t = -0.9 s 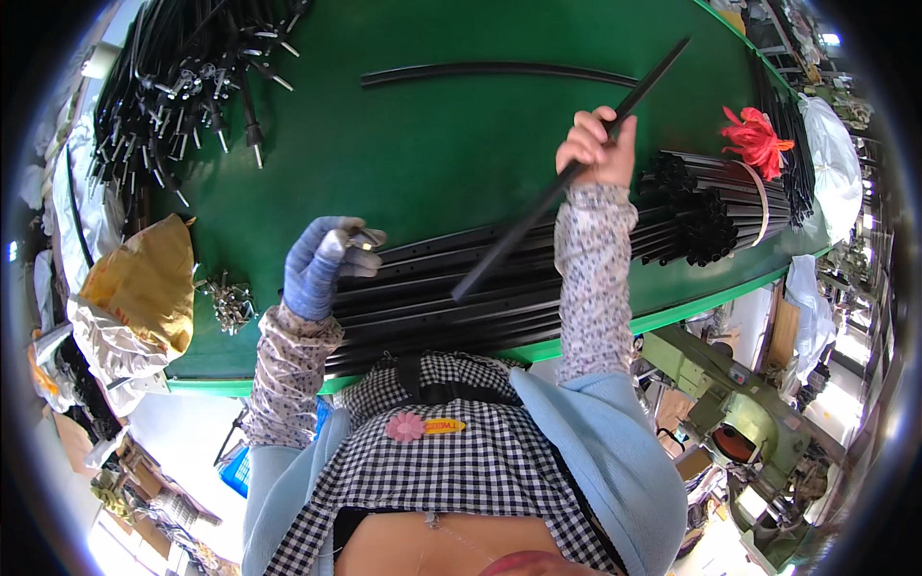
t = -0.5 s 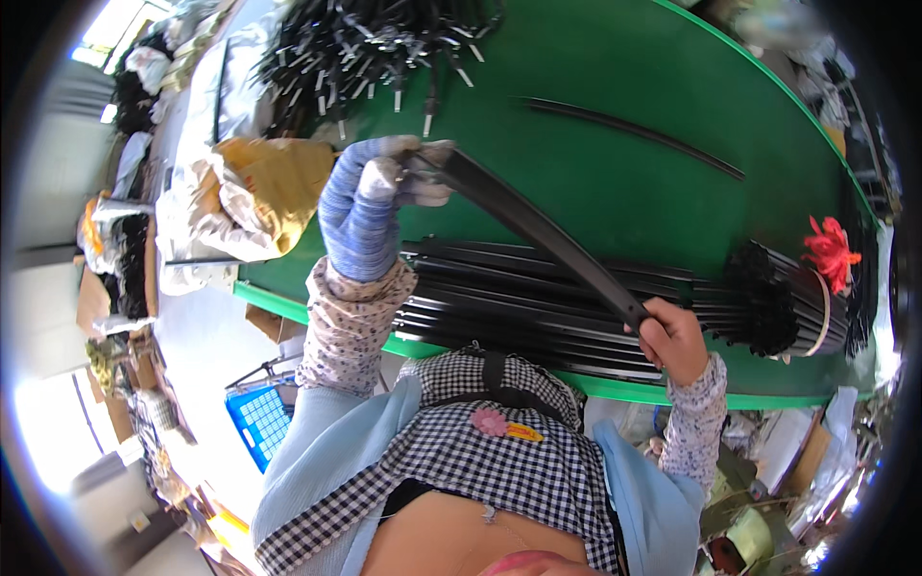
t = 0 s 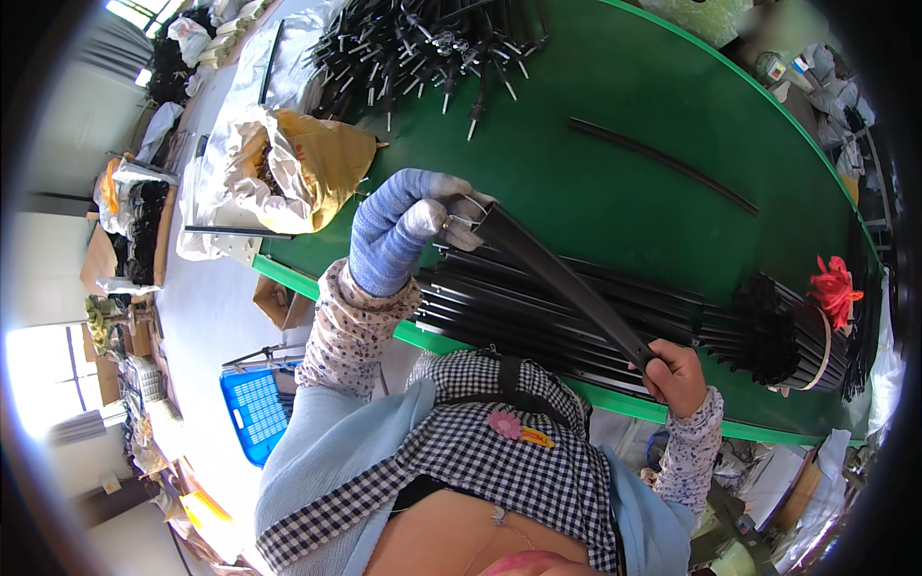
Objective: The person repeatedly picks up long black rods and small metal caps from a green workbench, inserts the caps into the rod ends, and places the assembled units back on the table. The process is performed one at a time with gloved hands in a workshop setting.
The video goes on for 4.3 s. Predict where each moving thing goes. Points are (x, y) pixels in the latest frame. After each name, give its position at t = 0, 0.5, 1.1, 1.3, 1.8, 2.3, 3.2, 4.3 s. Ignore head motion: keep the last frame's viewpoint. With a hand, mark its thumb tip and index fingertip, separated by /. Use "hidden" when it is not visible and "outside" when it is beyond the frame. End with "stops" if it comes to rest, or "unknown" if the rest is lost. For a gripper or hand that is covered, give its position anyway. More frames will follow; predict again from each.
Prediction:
long black rod: (573, 285) (565, 319) (555, 332) (547, 334) (544, 331) (592, 313) (542, 304) hidden
small metal spring cap: (470, 213) (468, 254) hidden hidden hidden hidden hidden hidden
left hand: (425, 213)/(456, 191) (449, 255)/(477, 238) (466, 246)/(515, 273) (456, 264)/(508, 277) (458, 269)/(488, 242) (399, 224)/(418, 212) (438, 279)/(449, 266) (405, 236)/(401, 231)
right hand: (645, 362)/(637, 367) (635, 381)/(630, 375) (614, 388)/(604, 389) (610, 388)/(597, 389) (614, 383)/(593, 394) (646, 372)/(629, 380) (622, 353)/(627, 333) (546, 288)/(547, 276)

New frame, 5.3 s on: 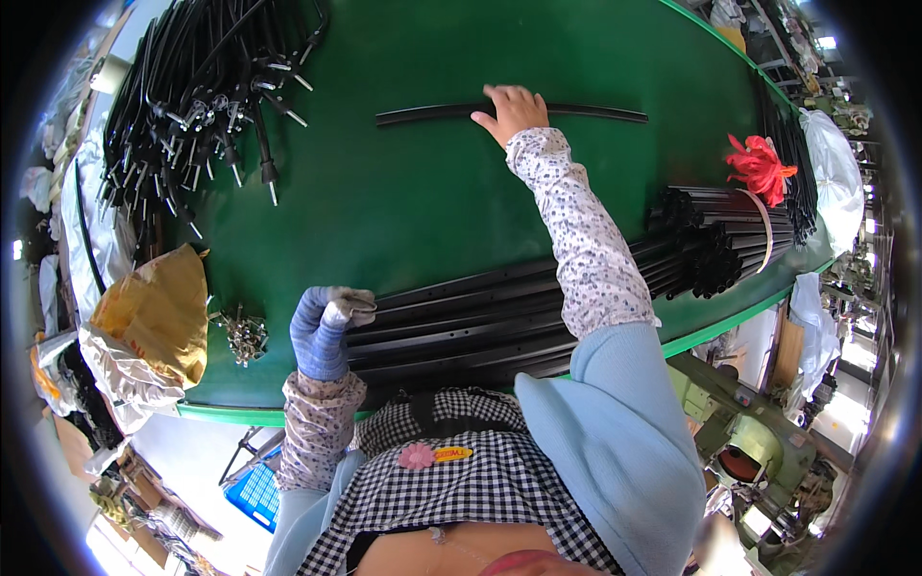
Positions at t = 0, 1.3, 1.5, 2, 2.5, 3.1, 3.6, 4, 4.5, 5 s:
long black rod: (511, 109) (345, 512) (353, 507) (368, 475) (379, 549) (409, 403) (452, 249) (442, 258) hidden hidden
small metal spring cap: (363, 307) (284, 471) hidden hidden hidden hidden hidden hidden hidden hidden
bunch of black rods: (490, 324) (490, 324) (490, 324) (490, 324) (490, 324) (490, 324) (490, 324) (490, 324) (423, 345) (408, 363)
left hand: (339, 306)/(344, 296) (256, 476)/(314, 448) (271, 456)/(331, 441) (311, 436)/(353, 404) (370, 525)/(350, 502) (245, 460)/(242, 447) (394, 422)/(390, 422) (453, 397)/(434, 383) (431, 383)/(439, 368) (436, 383)/(442, 354)
right hand: (478, 117)/(491, 92) (448, 436)/(450, 383) (455, 441)/(458, 389) (461, 433)/(465, 385) (484, 474)/(474, 469) (506, 411)/(506, 378) (488, 248)/(486, 222) (469, 245)/(467, 228) (454, 318)/(434, 288) (471, 360)/(434, 329)

